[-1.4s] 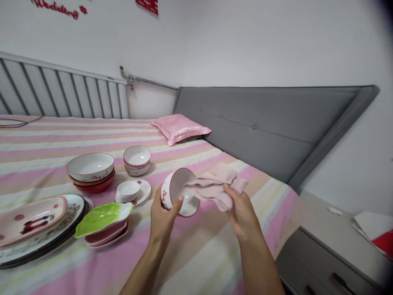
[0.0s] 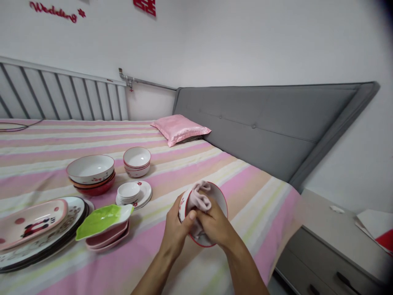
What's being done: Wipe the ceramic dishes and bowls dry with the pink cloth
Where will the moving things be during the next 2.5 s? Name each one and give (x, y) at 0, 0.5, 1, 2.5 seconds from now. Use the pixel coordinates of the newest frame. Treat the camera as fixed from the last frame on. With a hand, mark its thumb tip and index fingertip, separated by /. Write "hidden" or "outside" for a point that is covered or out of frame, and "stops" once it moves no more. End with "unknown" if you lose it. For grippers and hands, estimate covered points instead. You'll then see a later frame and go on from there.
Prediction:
white floral bowl with red rim: (203, 213) (195, 206) (177, 195) (194, 206)
pale pink cloth: (200, 202) (208, 209) (215, 216) hidden
left hand: (196, 209)/(196, 190) (198, 215)/(190, 187) (179, 197)/(167, 181) (194, 217)/(185, 186)
right hand: (195, 207)/(187, 202) (194, 224)/(189, 233) (230, 201)/(223, 202) (190, 216)/(184, 206)

